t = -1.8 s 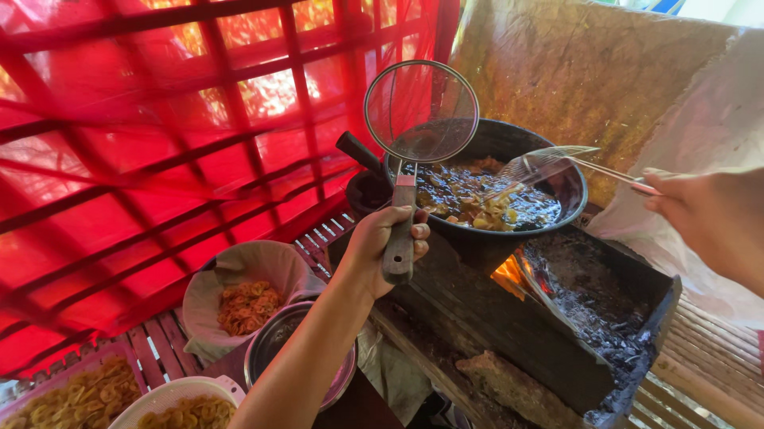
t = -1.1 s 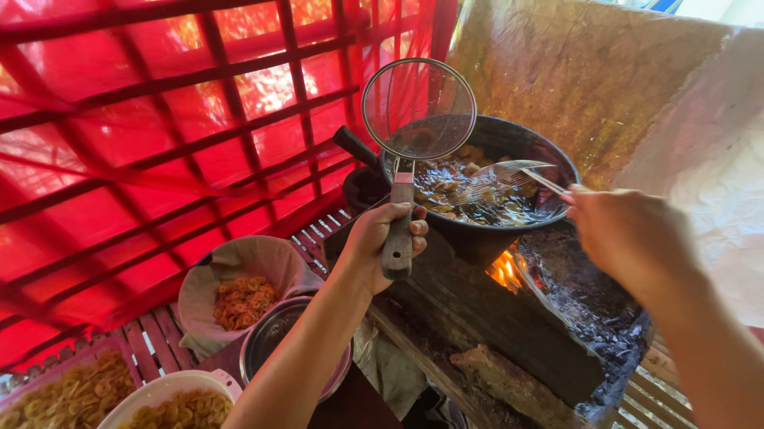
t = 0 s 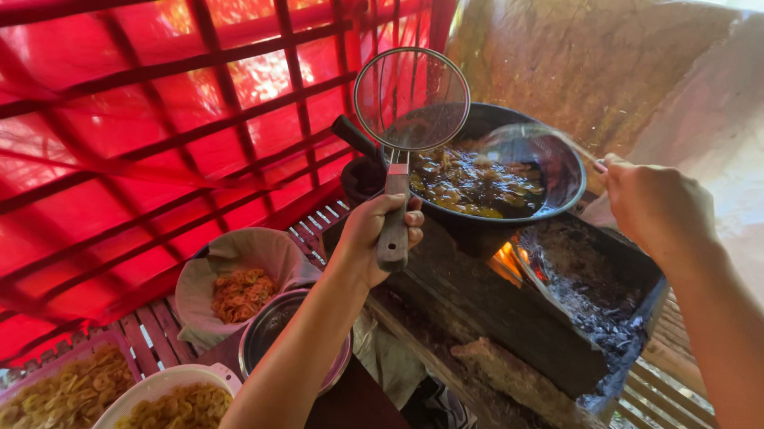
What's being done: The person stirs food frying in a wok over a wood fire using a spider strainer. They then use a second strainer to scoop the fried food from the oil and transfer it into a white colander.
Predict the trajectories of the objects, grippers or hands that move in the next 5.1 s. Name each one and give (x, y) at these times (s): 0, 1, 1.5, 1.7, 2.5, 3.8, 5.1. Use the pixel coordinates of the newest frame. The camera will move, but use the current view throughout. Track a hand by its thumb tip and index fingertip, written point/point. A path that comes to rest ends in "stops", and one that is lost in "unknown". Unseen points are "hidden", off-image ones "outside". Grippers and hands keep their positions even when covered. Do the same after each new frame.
fine mesh strainer with grey handle: (408, 122) (407, 135) (405, 139) (401, 140) (405, 133) (446, 166) (449, 174)
wire spider strainer: (521, 142) (548, 171) (550, 187) (545, 194) (465, 179) (540, 121) (548, 100)
batch of fried banana slices: (473, 182) (466, 188) (469, 187) (466, 186) (451, 168) (512, 117) (451, 159)
left hand: (403, 197)/(417, 202) (404, 210)/(418, 215) (401, 213)/(413, 214) (403, 212)/(414, 214) (402, 204)/(416, 209) (449, 198)/(458, 201) (429, 223)/(445, 227)
right hand: (604, 178)/(609, 182) (589, 188)/(604, 188) (571, 165)/(580, 161) (572, 163)/(580, 161) (518, 188)/(536, 189) (625, 156)/(640, 154) (607, 147)/(612, 147)

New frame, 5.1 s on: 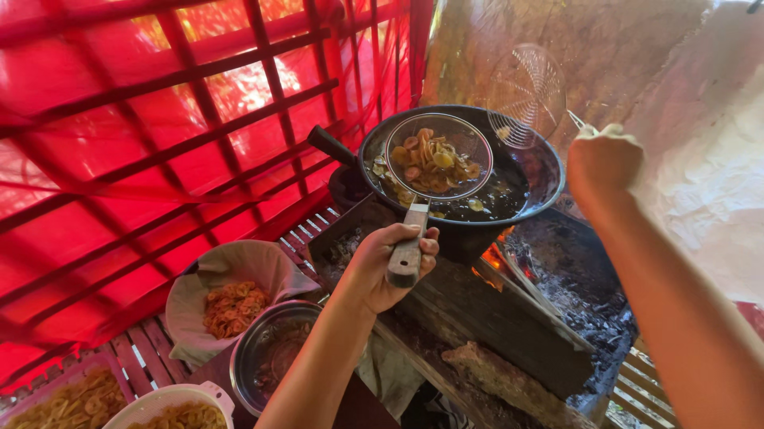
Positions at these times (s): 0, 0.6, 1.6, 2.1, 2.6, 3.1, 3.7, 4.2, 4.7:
fine mesh strainer with grey handle: (432, 178) (413, 166) (388, 159) (392, 173) (457, 180) (470, 188) (459, 186) (444, 170) (422, 147)
wire spider strainer: (530, 98) (489, 164) (456, 178) (529, 142) (516, 109) (512, 116) (497, 124) (537, 88) (501, 145)
batch of fried banana slices: (433, 162) (413, 150) (389, 146) (389, 157) (456, 166) (474, 171) (463, 173) (447, 154) (422, 133)
left hand: (414, 228)/(430, 230) (394, 216)/(411, 220) (377, 205)/(395, 206) (390, 207)/(402, 207) (446, 202)/(458, 205) (457, 210)/(470, 212) (441, 216)/(454, 219) (423, 199)/(438, 202) (408, 172)/(420, 175)
right hand: (590, 142)/(594, 141) (530, 193)/(533, 184) (524, 200)/(527, 194) (617, 168)/(632, 163) (590, 144)/(601, 145) (597, 167)/(599, 158) (604, 179)/(587, 156) (611, 138)/(614, 139) (570, 159)/(571, 157)

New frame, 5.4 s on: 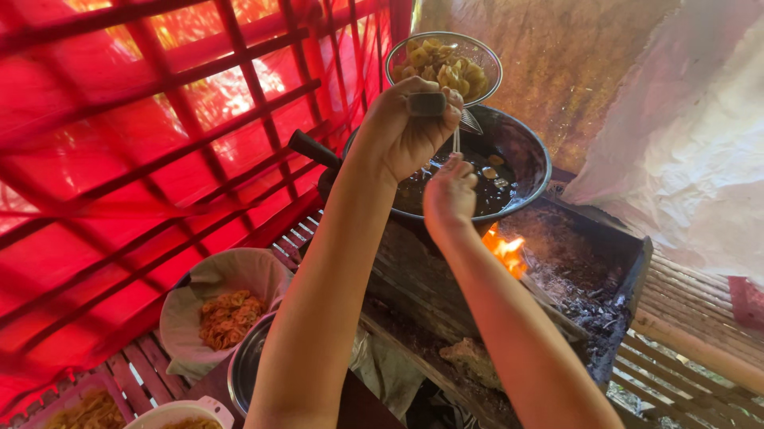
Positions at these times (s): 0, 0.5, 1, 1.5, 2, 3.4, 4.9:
fine mesh strainer with grey handle: (442, 81) (448, 78) (438, 82) (426, 78) (419, 88) (394, 115) (387, 135)
wire spider strainer: (462, 123) (460, 147) (446, 150) (454, 139) (445, 148) (488, 185) (516, 159)
batch of fried banana slices: (442, 69) (448, 68) (437, 71) (424, 67) (419, 78) (389, 103) (387, 123)
left hand: (433, 84)/(442, 91) (434, 85)/(443, 92) (428, 90)/(435, 96) (418, 87)/(425, 93) (408, 98)/(415, 99) (393, 130)/(402, 134) (376, 151)/(383, 154)
right hand: (444, 179)/(462, 155) (451, 204)/(443, 175) (461, 191)/(456, 158) (520, 202)/(500, 166) (517, 195)/(495, 166) (535, 150)/(557, 147) (609, 176)/(619, 181)

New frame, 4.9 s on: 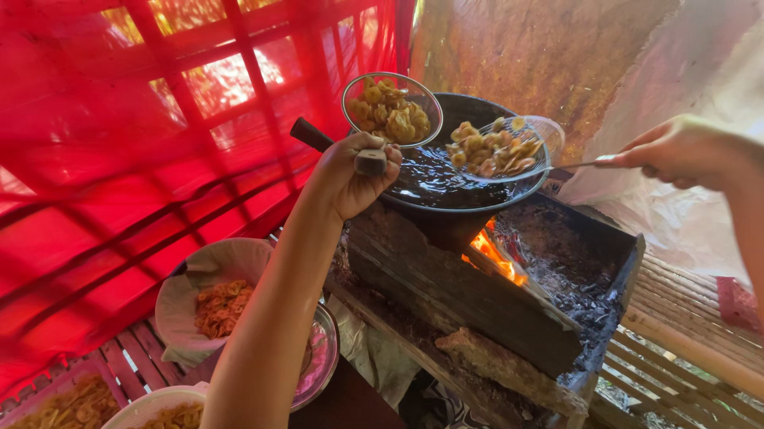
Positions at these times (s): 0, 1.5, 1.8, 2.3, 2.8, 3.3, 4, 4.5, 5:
fine mesh strainer with grey handle: (389, 124) (454, 153) (445, 157) (415, 139) (405, 120) (397, 124) (419, 152) (433, 154) (425, 146)
wire spider strainer: (516, 150) (498, 72) (491, 86) (525, 108) (430, 166) (470, 151) (475, 94) (450, 68) (473, 52)
batch of fried banana slices: (389, 112) (459, 139) (450, 143) (420, 124) (409, 106) (400, 109) (420, 143) (439, 141) (430, 133)
left hand: (378, 140)/(385, 143) (437, 166)/(445, 169) (426, 170)/(434, 175) (398, 154)/(406, 158) (388, 136)/(396, 140) (383, 138)/(391, 142) (404, 161)/(411, 164) (418, 162)/(428, 160) (407, 156)/(432, 159)
right hand: (608, 165)/(617, 171) (606, 129)/(591, 93) (603, 139)/(582, 105) (569, 155)/(575, 149) (482, 192)/(479, 197) (548, 175)/(560, 185) (559, 126)/(574, 125) (544, 114)/(536, 89) (578, 123)/(575, 100)

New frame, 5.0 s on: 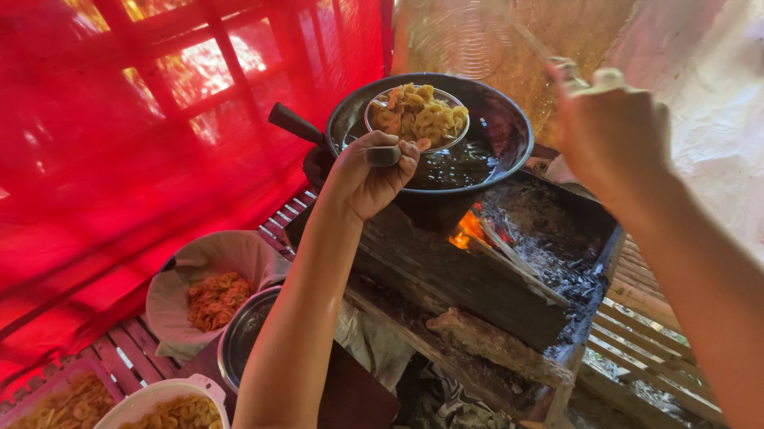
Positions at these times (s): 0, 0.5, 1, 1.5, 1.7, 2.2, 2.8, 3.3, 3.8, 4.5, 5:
fine mesh strainer with grey handle: (413, 129) (397, 98) (400, 89) (394, 89) (395, 101) (419, 128) (414, 127) (393, 89) (399, 75) (390, 76) (375, 85)
wire spider strainer: (460, 30) (475, 118) (416, 159) (478, 131) (535, 91) (448, 58) (442, 46) (443, 134) (421, 138) (423, 145) (418, 150)
batch of fried banana slices: (418, 116) (403, 86) (406, 74) (400, 74) (400, 86) (424, 114) (420, 115) (399, 73) (403, 60) (395, 60) (380, 68)
left hand: (395, 139)/(420, 143) (375, 109)/(408, 115) (381, 94)/(398, 99) (376, 96)/(402, 100) (373, 114)/(404, 117) (396, 138)/(423, 143) (393, 137)/(413, 141) (373, 97)/(401, 103) (373, 82)/(394, 84) (366, 93)/(388, 96) (351, 101)/(381, 103)
right hand: (566, 102)/(563, 78) (508, 160)/(515, 166) (488, 180)/(487, 189) (581, 160)/(578, 161) (647, 127)/(646, 129) (541, 121)/(550, 108) (562, 140)/(554, 98) (516, 168)/(520, 180) (477, 162)/(489, 176) (476, 175)/(482, 183) (518, 177)/(511, 181)

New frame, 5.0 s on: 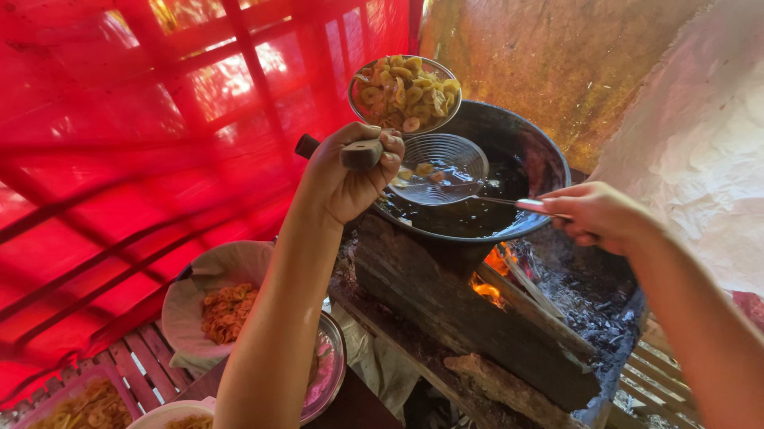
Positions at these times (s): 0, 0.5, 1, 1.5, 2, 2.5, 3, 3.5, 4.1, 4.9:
fine mesh strainer with grey handle: (399, 111) (395, 136) (436, 146) (420, 137) (404, 121) (402, 125) (405, 123) (393, 122) (404, 140) (425, 143)
wire spider strainer: (439, 170) (536, 68) (447, 81) (553, 69) (478, 168) (429, 186) (429, 190) (436, 187) (527, 70) (515, 42)
batch of fried banana slices: (405, 94) (400, 121) (442, 130) (424, 121) (410, 103) (409, 107) (411, 106) (399, 104) (410, 126) (431, 129)
left hand: (374, 127)/(405, 128) (372, 153)/(392, 154) (413, 161)/(436, 159) (402, 155)/(415, 155) (383, 143)/(394, 145) (380, 144)/(390, 147) (377, 141)/(390, 144) (367, 143)/(378, 145) (383, 160)/(392, 163) (401, 165)/(414, 165)
right hand: (545, 205)/(537, 207) (673, 119)/(673, 108) (578, 168)/(548, 116) (623, 142)/(628, 129) (542, 207)/(549, 208) (538, 219)/(523, 221) (532, 219)/(524, 223) (551, 220)/(541, 225) (671, 122)/(673, 110) (630, 137)/(634, 102)

